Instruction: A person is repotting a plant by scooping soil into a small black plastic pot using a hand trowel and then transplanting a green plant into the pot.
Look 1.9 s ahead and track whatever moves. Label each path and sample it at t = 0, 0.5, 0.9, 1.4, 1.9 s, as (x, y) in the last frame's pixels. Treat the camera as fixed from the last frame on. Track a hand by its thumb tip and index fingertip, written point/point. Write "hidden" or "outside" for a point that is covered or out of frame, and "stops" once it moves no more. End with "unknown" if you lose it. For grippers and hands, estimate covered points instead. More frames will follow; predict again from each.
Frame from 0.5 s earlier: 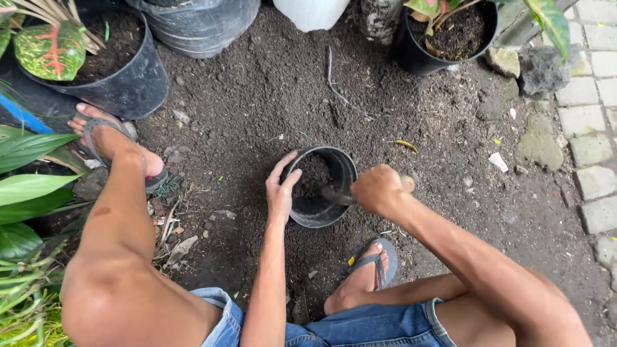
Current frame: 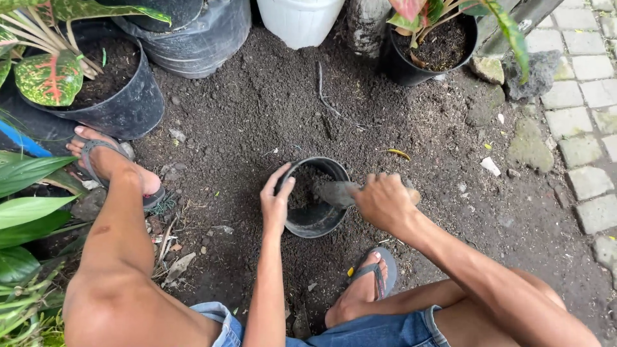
small black plastic pot: (314, 198) (315, 202) (318, 199) (316, 196) (303, 191)
metal hand trowel: (351, 195) (324, 213) (332, 209) (325, 219) (355, 153)
left hand: (294, 179)/(291, 165) (291, 192)/(286, 175) (314, 188)/(299, 171) (285, 180)/(279, 172) (269, 174)/(262, 167)
right hand: (371, 195)/(372, 192) (343, 230)/(340, 209) (334, 230)/(337, 212) (331, 226)/(333, 234) (367, 174)/(364, 174)

